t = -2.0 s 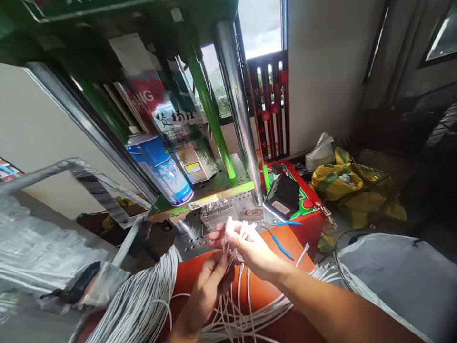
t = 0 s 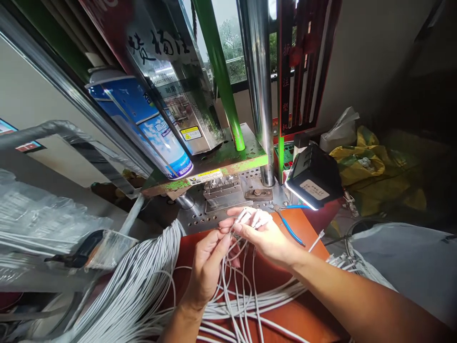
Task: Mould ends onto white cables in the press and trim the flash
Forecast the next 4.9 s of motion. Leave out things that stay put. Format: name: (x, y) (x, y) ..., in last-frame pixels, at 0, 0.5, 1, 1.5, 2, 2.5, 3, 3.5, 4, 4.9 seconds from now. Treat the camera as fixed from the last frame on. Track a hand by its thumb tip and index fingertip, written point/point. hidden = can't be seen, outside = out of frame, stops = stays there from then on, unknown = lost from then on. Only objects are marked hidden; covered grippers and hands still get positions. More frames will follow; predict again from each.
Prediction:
bunch of white cables with moulded ends: (233, 246) (232, 244) (230, 243) (247, 264) (269, 289) (262, 333) (240, 330) (247, 309) (239, 302) (214, 263)
left hand: (231, 236)/(237, 240) (230, 239)/(233, 255) (228, 238)/(233, 253) (167, 247)/(174, 246) (260, 285)/(248, 256) outside (240, 296)/(253, 302) (249, 284)/(258, 292) (240, 273)/(248, 273) (217, 227)/(223, 230)
right hand: (235, 224)/(230, 214) (240, 210)/(233, 217) (241, 211)/(233, 218) (243, 208)/(238, 213) (254, 208)/(244, 212) (237, 248)/(234, 261) (231, 239)/(217, 257) (235, 225)/(215, 259) (241, 213)/(242, 219) (219, 175)/(227, 177)

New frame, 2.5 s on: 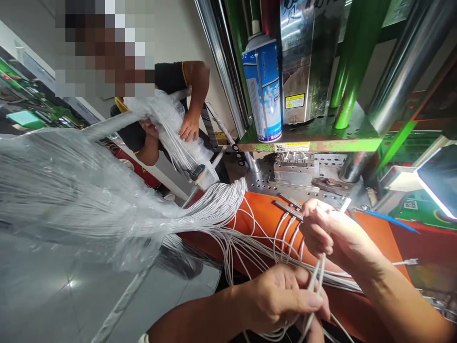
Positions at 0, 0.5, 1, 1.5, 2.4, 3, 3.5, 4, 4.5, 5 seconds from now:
bunch of white cables with moulded ends: (317, 276) (292, 266) (300, 258) (292, 251) (273, 217) (271, 216) (277, 222) (277, 225) (279, 223) (277, 217)
blue-handled cutting pliers: (382, 217) (382, 217) (382, 217) (382, 217) (382, 217) (382, 217) (382, 217) (382, 217) (361, 216) (340, 222)
white plastic sprue scrap: hidden hidden hidden hidden hidden (302, 190) (342, 230) outside hidden hidden
left hand: (323, 302)/(328, 318) (294, 248)/(302, 260) (305, 245)/(309, 256) (301, 233)/(305, 238) (285, 193)/(288, 198) (282, 189)/(283, 194) (287, 195)/(291, 198) (289, 195)/(293, 197) (289, 197)/(293, 196) (286, 194)/(289, 192)
right hand: (312, 211)/(305, 220) (306, 203)/(285, 212) (311, 195)/(284, 212) (314, 191)/(310, 197) (293, 152)/(299, 156) (303, 192)/(294, 197) (345, 218)/(317, 219) outside (353, 224)/(377, 226) (351, 222)/(370, 231)

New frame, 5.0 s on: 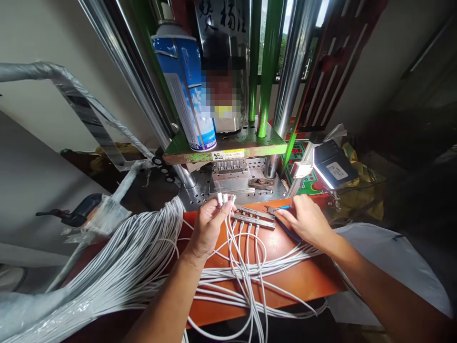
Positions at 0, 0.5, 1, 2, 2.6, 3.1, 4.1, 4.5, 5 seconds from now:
blue-handled cutting pliers: (281, 213) (287, 213) (250, 190) (255, 201) (250, 205) (250, 205) (255, 203) (251, 206) (254, 210)
left hand: (234, 203)/(236, 200) (231, 202)/(233, 200) (225, 198)/(225, 198) (228, 203)/(231, 204) (226, 203)/(230, 206) (226, 203)/(229, 207) (227, 201)/(230, 206) (229, 201)/(229, 201) (231, 202)/(230, 206)
right hand: (282, 209)/(293, 211) (289, 218)/(295, 220) (263, 193)/(251, 207) (248, 214)/(257, 225) (246, 214)/(254, 224) (248, 212)/(255, 225) (247, 211)/(257, 223) (245, 215)/(256, 226) (249, 211)/(263, 239)

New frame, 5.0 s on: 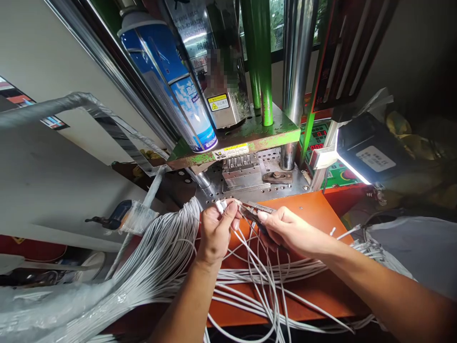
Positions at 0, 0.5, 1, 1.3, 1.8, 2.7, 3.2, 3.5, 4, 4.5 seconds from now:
bunch of white cables with moulded ends: (241, 238) (246, 234) (247, 235) (249, 236) (256, 235) (247, 241) (244, 247) (238, 253) (242, 256) (245, 258)
left hand: (238, 204)/(239, 207) (235, 202)/(235, 206) (240, 204)/(239, 206) (241, 207)/(242, 206) (241, 216)/(244, 208) (241, 207)/(243, 210) (240, 206)/(243, 216) (239, 204)/(240, 219) (234, 204)/(238, 221) (237, 205)/(239, 223)
right hand: (258, 213)/(278, 244) (258, 219)/(270, 229) (259, 217)/(272, 229) (260, 216)/(271, 227) (261, 217)/(271, 230) (260, 217)/(276, 228) (261, 219)/(284, 242) (261, 216)/(278, 241) (257, 220)/(270, 230) (258, 220)/(270, 229)

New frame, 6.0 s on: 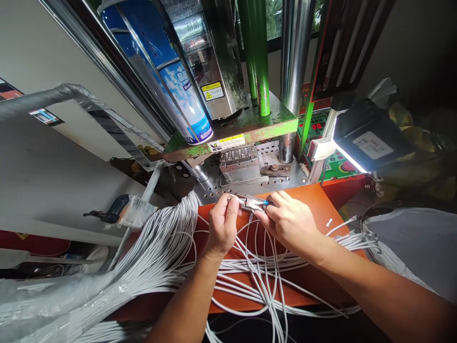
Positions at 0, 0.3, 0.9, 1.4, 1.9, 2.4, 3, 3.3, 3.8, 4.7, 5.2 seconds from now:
bunch of white cables with moulded ends: (241, 246) (240, 246) (241, 245) (227, 254) (240, 244) (228, 251) (241, 244) (237, 242) (236, 241) (237, 247) (238, 260)
blue-handled cutting pliers: (258, 205) (258, 210) (258, 204) (265, 222) (257, 206) (264, 221) (257, 205) (255, 210) (253, 208) (256, 207) (262, 213)
left hand: (235, 199)/(239, 210) (236, 200)/(238, 211) (240, 193)/(242, 207) (238, 201)/(231, 225) (235, 195)/(238, 214) (235, 199)/(229, 223) (236, 198)/(238, 219) (237, 195)/(236, 217) (241, 196)/(239, 213) (235, 196)/(237, 214) (241, 200)/(240, 219)
right hand: (255, 211)/(271, 220) (255, 213)/(271, 229) (259, 209)/(270, 223) (264, 205)/(288, 230) (256, 211)/(268, 227) (261, 205)/(285, 231) (257, 213)/(269, 223) (257, 209)/(270, 232) (255, 211)/(271, 229) (257, 211)/(272, 228) (262, 216)/(278, 237)

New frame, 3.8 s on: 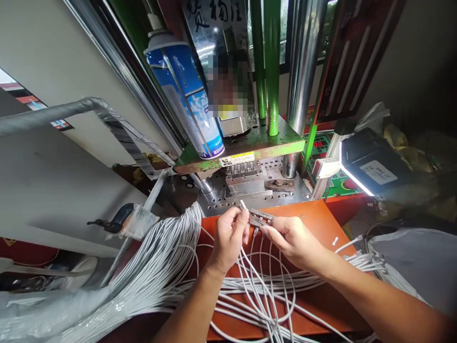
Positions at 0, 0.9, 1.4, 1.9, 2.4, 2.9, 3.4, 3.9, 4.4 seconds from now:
bunch of white cables with moulded ends: (243, 257) (245, 264) (248, 278) outside outside outside outside outside outside
blue-handled cutting pliers: (260, 223) (263, 222) (270, 228) (286, 251) (294, 265) (295, 276) (299, 280) (407, 304) outside
left hand: (249, 210)/(245, 228) (243, 210)/(244, 228) (252, 215)/(248, 234) (262, 268)/(255, 287) (267, 276)/(268, 290) (270, 286)/(273, 287) (270, 288)/(275, 292) outside/(266, 327) (290, 333)/(289, 336)
right hand: (262, 226)/(278, 246) (265, 226)/(279, 244) (271, 232)/(286, 254) (295, 263)/(303, 273) (303, 279)/(317, 298) (303, 292)/(319, 299) (302, 291)/(318, 309) unknown

